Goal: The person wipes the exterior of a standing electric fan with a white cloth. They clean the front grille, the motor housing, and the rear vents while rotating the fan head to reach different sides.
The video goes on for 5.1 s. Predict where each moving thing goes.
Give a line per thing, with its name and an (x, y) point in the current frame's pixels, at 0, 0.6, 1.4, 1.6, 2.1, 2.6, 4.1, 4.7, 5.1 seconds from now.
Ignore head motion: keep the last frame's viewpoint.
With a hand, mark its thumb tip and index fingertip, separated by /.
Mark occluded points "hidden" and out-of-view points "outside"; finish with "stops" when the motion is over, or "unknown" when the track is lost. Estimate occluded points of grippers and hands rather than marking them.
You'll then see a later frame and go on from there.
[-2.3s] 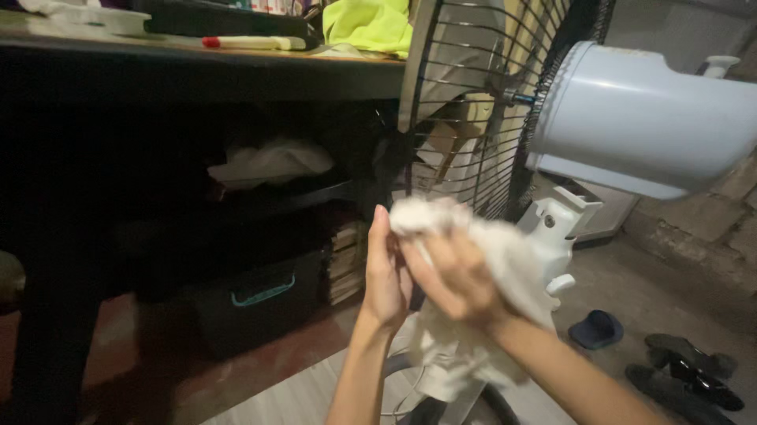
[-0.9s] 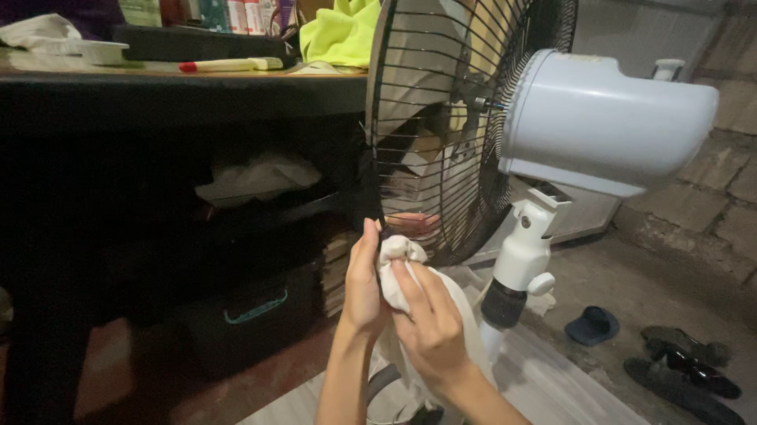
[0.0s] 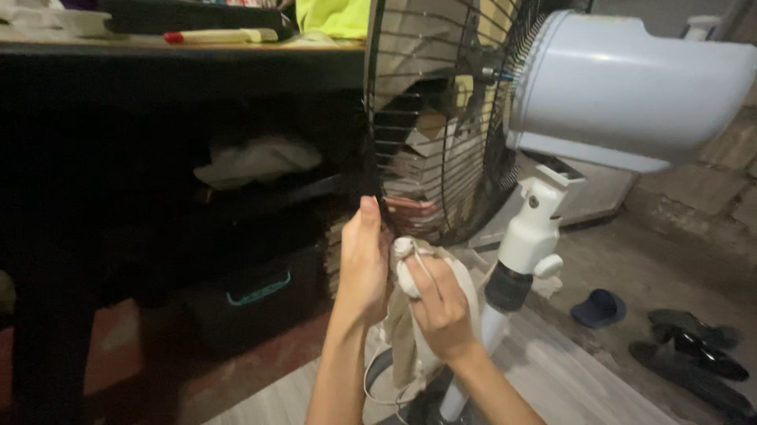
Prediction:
white cloth: (414, 307) (408, 325) (397, 338) (406, 302) (453, 262) (463, 261) (455, 269) (485, 263) (457, 288)
standing electric fan: (544, 106) (535, 106) (537, 109) (540, 107) (541, 95) (541, 96) (545, 94) (564, 91) (558, 98)
left hand: (364, 194)/(400, 216) (357, 192)/(405, 203) (358, 197)/(406, 211) (353, 197)/(398, 203) (360, 208)/(411, 208) (364, 214)/(419, 215) (366, 206)/(428, 203) (378, 207)/(440, 207) (376, 208)/(442, 211)
right hand: (424, 288)/(416, 260) (429, 284)/(422, 254) (412, 286)/(403, 255) (424, 277)/(421, 253) (427, 255)/(460, 232) (508, 175)/(509, 146) (498, 179)/(509, 132) (523, 142)/(537, 85) (461, 206)/(458, 173)

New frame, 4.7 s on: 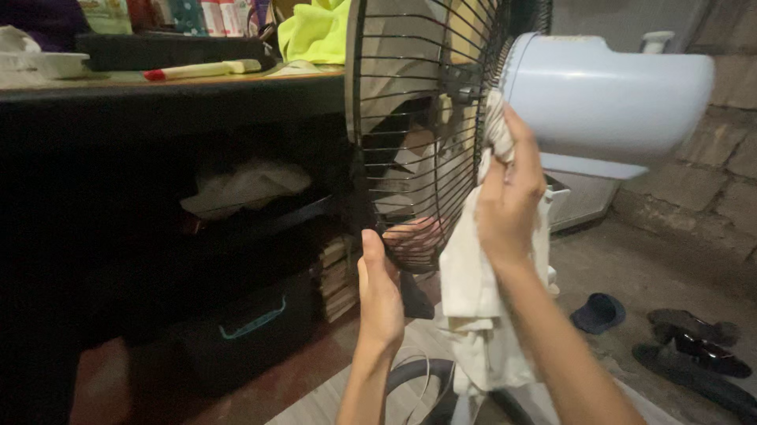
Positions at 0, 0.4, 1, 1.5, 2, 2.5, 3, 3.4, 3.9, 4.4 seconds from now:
white cloth: (475, 277) (448, 306) (477, 261) (552, 292) (602, 191) (582, 195) (532, 288) (467, 293) (459, 318) (438, 322)
standing electric fan: (532, 109) (528, 115) (527, 109) (535, 109) (529, 96) (512, 106) (536, 124) (529, 122) (530, 123) (523, 114)
left hand: (366, 231)/(427, 225) (364, 232)/(429, 229) (365, 231)/(430, 227) (365, 231)/(430, 235) (371, 237)/(435, 244) (378, 235)/(440, 243) (365, 233)/(427, 237) (384, 250)/(409, 257) (393, 252)/(416, 261) (369, 239)/(391, 249)
right hand: (500, 158)/(507, 105) (446, 224)/(439, 194) (529, 153)/(541, 114) (514, 196)/(505, 174) (593, 35)/(592, 24) (563, 45)/(556, 19) (569, 225)/(568, 190) (488, 203)/(499, 178) (501, 205)/(508, 182) (484, 230)/(498, 212)

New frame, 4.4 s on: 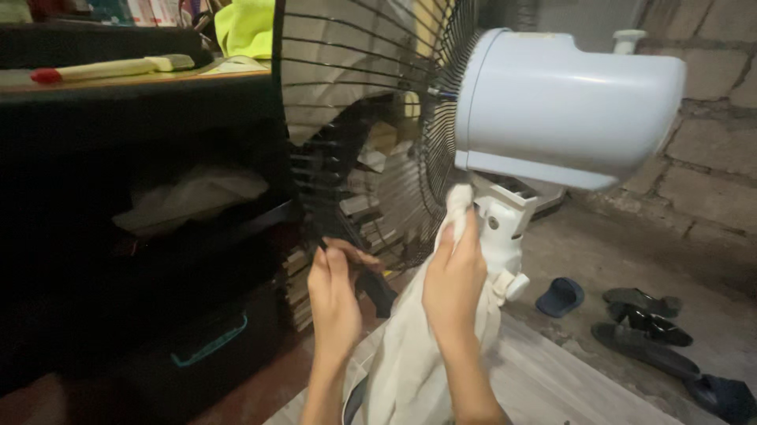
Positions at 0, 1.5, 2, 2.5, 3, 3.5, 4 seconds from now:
white cloth: (408, 331) (478, 325) (451, 265) (415, 298) (388, 256) (394, 302) (383, 310)
standing electric fan: (487, 112) (479, 114) (480, 129) (482, 134) (470, 127) stops
left hand: (330, 248)/(356, 257) (367, 260)/(384, 272) (365, 274)/(393, 270) (367, 282)/(382, 297) (357, 278)/(385, 274) (363, 275)/(371, 301) (350, 270)/(386, 275)
right hand: (451, 232)/(465, 213) (514, 251)/(529, 220) (438, 277)/(457, 260) (442, 277)/(435, 262) (404, 287)/(406, 276) (441, 251)/(427, 251) (413, 275)/(392, 272)

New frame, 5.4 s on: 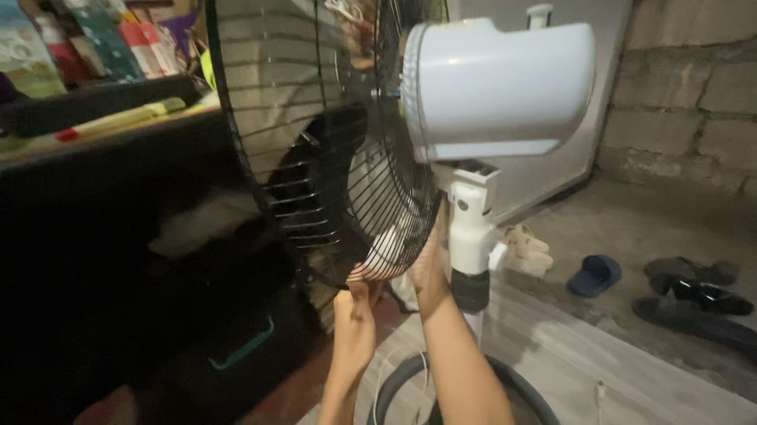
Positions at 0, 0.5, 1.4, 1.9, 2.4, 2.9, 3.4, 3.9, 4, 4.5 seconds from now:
white cloth: (393, 248) (414, 352) (504, 275) (482, 318) (431, 295) (617, 198) (555, 233) (527, 244) (514, 286) (469, 247)
standing electric fan: (440, 106) (441, 117) (444, 106) (441, 118) (417, 130) (399, 141) (433, 142) (416, 144) (425, 144) (425, 144)
left hand: (350, 272)/(382, 282) (342, 269)/(376, 263) (494, 314)/(448, 275) (473, 355)/(450, 286) (420, 384)/(434, 341) (449, 256)/(381, 211) (455, 255)/(423, 224) stops
right hand: (433, 215)/(413, 219) (425, 320)/(417, 295) (485, 239)/(477, 225) (447, 255)/(462, 223) (404, 286)/(441, 245) (539, 189)/(554, 152) (457, 230)/(444, 210) (452, 239)/(436, 218) (458, 242)/(441, 224) (433, 270)/(415, 259)

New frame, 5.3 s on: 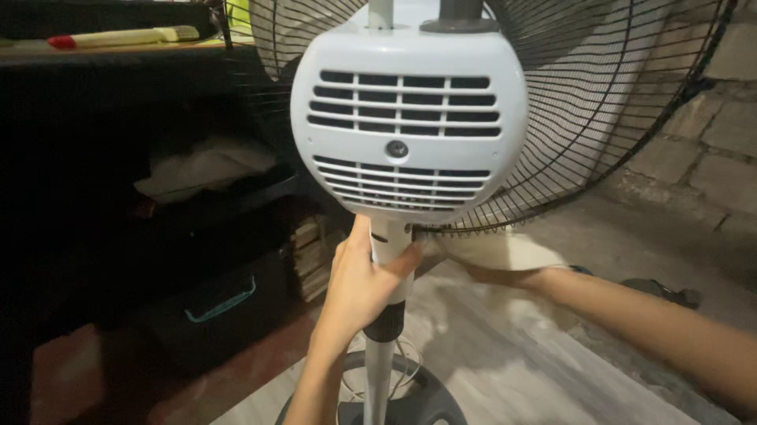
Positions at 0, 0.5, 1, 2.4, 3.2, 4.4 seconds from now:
white cloth: (503, 257) (614, 255) (524, 184) outside (488, 81) (444, 56)
standing electric fan: (405, 130) (432, 113) (433, 100) (395, 4) (411, 71) (378, 62)
left hand: (415, 246)/(397, 203) (347, 209)/(348, 215) (385, 259)/(375, 222) (383, 95)/(352, 114) (414, 112)/(364, 154) (401, 84)/(323, 139)
right hand: (456, 258)/(438, 248) (693, 204)/(717, 167) outside (444, 46)/outside (469, 77)/(491, 92) (461, 80)/(434, 51)

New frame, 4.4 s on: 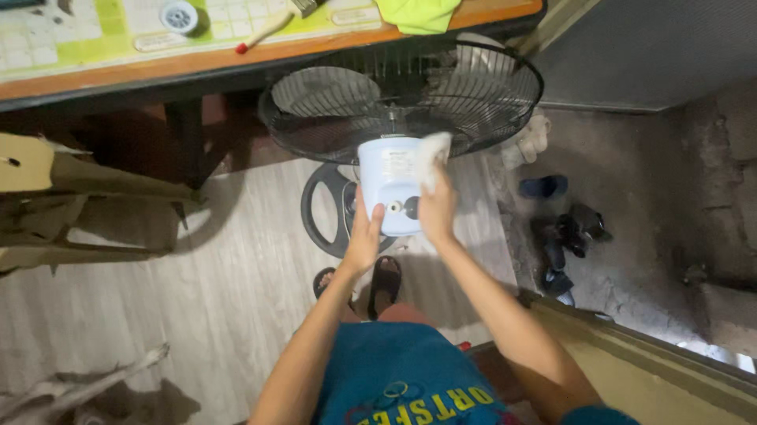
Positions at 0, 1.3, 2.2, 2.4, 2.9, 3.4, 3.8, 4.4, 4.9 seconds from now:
white cloth: (432, 156) (414, 149) (429, 170) (420, 159) (428, 157) (430, 164) (426, 153) (421, 159) (435, 158)
standing electric fan: (395, 159) (393, 152) (396, 158) (396, 154) (392, 158) (391, 144) (394, 154) (392, 134) (397, 143)
left hand: (381, 199)/(362, 178) (382, 201)/(362, 181) (376, 175)/(355, 176) (378, 176)/(362, 173) (375, 182)/(365, 180) (374, 180)/(365, 174) (375, 179)/(365, 177) (377, 176)/(366, 170) (378, 170)/(365, 167)
right hand: (426, 175)/(432, 148) (421, 164)/(424, 142) (421, 164)/(438, 161) (404, 160)/(426, 144) (426, 159)/(433, 151) (380, 180)/(379, 147) (420, 160)/(431, 145) (378, 180)/(378, 152) (432, 158)/(436, 147)

